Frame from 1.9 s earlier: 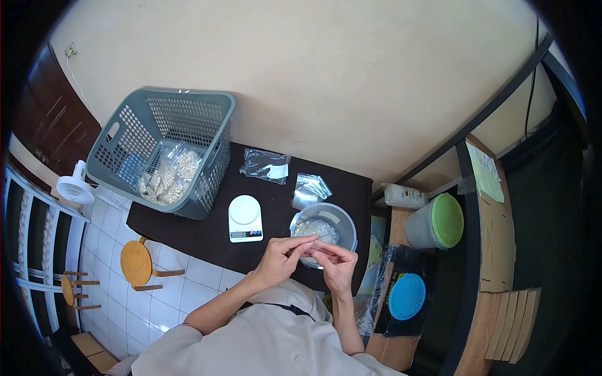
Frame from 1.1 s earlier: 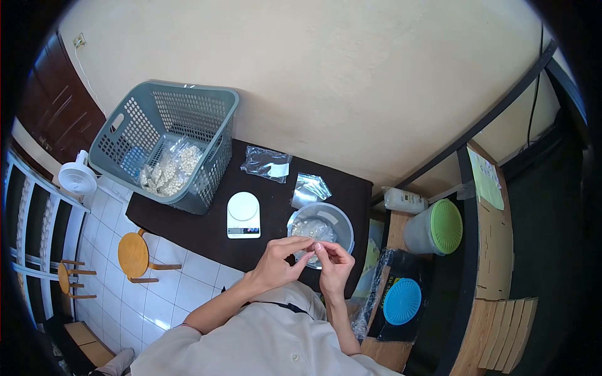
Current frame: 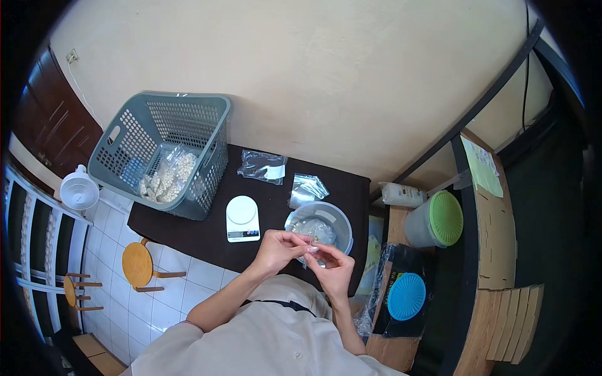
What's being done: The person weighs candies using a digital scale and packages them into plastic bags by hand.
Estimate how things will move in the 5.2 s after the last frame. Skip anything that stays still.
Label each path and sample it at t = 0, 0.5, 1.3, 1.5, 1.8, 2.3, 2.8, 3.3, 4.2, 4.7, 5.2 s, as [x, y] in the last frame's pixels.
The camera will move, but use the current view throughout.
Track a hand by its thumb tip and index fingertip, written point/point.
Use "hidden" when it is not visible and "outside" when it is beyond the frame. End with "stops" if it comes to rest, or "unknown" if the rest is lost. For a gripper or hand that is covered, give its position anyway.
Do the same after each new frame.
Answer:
small clear zip bag: [309, 250] [308, 247] [300, 259] [306, 265] [306, 269] [306, 269] [301, 267] [308, 262] [301, 258] [302, 259] [312, 260]
left hand: [308, 248]/[309, 247] [309, 243]/[306, 241] [303, 253]/[305, 246] [305, 255]/[307, 250] [306, 258]/[306, 254] [309, 261]/[306, 255] [306, 260]/[302, 254] [307, 259]/[303, 259] [299, 260]/[290, 259] [300, 267]/[292, 258] [307, 263]/[317, 234]
right hand: [306, 257]/[313, 244] [310, 250]/[310, 242] [303, 261]/[308, 252] [307, 263]/[312, 252] [306, 267]/[310, 255] [309, 268]/[309, 259] [304, 265]/[308, 257] [309, 262]/[312, 255] [303, 263]/[309, 249] stops

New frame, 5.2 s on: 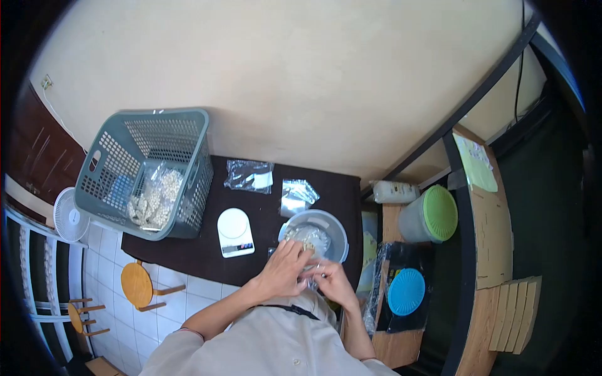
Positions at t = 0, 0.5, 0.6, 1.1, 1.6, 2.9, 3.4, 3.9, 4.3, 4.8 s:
small clear zip bag: [309, 276] [307, 276] [309, 278] [292, 296] [278, 283] [288, 281] [305, 282] [294, 286] [292, 283] [301, 261]
clear plastic scoop: [313, 240] [313, 240] [313, 240] [313, 240] [313, 240] [305, 246] [303, 245] [303, 250] [308, 247] [317, 246]
left hand: [305, 279]/[313, 251] [302, 289]/[307, 268] [302, 289]/[307, 270] [292, 293]/[294, 278] [276, 286]/[278, 267] [287, 291]/[284, 280] [300, 290]/[300, 277] [289, 298]/[289, 283] [293, 300]/[290, 284] [314, 267]/[299, 250]
right hand: [314, 274]/[303, 266] [299, 283]/[298, 279] [301, 282]/[301, 280] [288, 293]/[284, 286] [267, 286]/[274, 275] [305, 240]/[308, 239] [309, 248]/[310, 248] [312, 243]/[311, 244] [316, 239]/[316, 241] [334, 241]/[336, 242]

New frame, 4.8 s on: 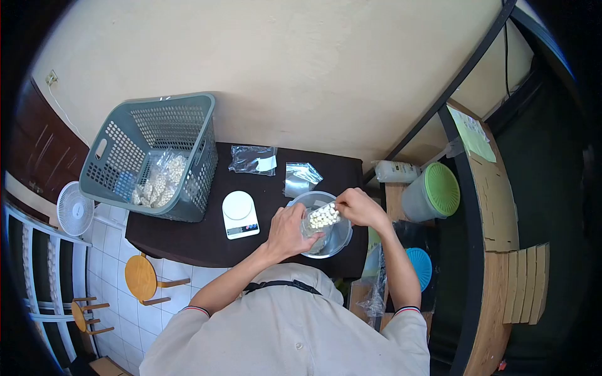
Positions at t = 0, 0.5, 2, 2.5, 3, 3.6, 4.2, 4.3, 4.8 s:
small clear zip bag: [307, 228] [283, 220] [316, 212] [270, 203] [317, 197] [322, 253] [327, 248] [328, 243] [314, 217]
clear plastic scoop: [323, 216] [327, 220] [332, 205] [314, 222] stops
left hand: [320, 235]/[305, 217] [323, 230]/[319, 212] [320, 216]/[316, 198] [253, 199]/[275, 183] [305, 202]/[311, 203] [312, 245]/[317, 254] [313, 249]/[318, 245] [312, 245]/[318, 242] [291, 216]/[303, 212]
right hand: [338, 208]/[341, 210] [333, 214]/[339, 215] [346, 201]/[351, 201] [318, 210]/[317, 208] [331, 207]/[324, 206] [335, 245]/[334, 248] [336, 250]/[333, 244] [339, 245]/[336, 238] [329, 221]/[325, 215]

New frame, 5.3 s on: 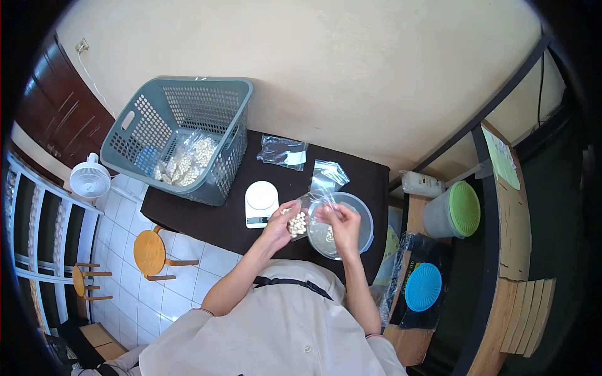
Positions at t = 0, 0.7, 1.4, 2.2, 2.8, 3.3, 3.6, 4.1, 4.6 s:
small clear zip bag: [306, 214] [259, 192] [260, 191] [263, 188] [264, 183] [268, 189] [252, 187] [268, 194] [306, 217]
clear plastic scoop: [341, 220] [341, 220] [341, 220] [335, 228] [338, 226] [332, 226] [331, 228] [338, 224] [349, 212]
left hand: [293, 204]/[299, 202] [235, 223]/[236, 227] [227, 216]/[228, 221] [284, 193]/[262, 164] [275, 186]/[258, 166] [285, 188]/[269, 178] [265, 183]/[251, 170] [286, 200]/[271, 179] [323, 231]/[312, 199]
right hand: [328, 208]/[326, 207] [272, 180]/[275, 176] [316, 175]/[316, 171] [341, 220]/[342, 218] [349, 220]/[350, 220] [335, 217]/[336, 218] [335, 223]/[334, 224] [348, 221]/[347, 221] [366, 210]/[363, 208]

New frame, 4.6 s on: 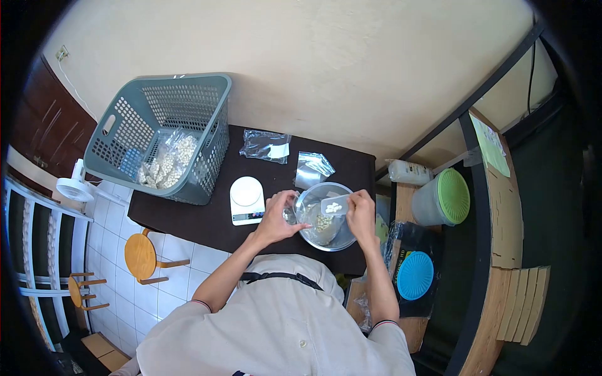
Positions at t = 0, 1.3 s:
small clear zip bag: [292, 211] [306, 215]
left hand: [309, 225]/[296, 194] [318, 231]/[309, 196]

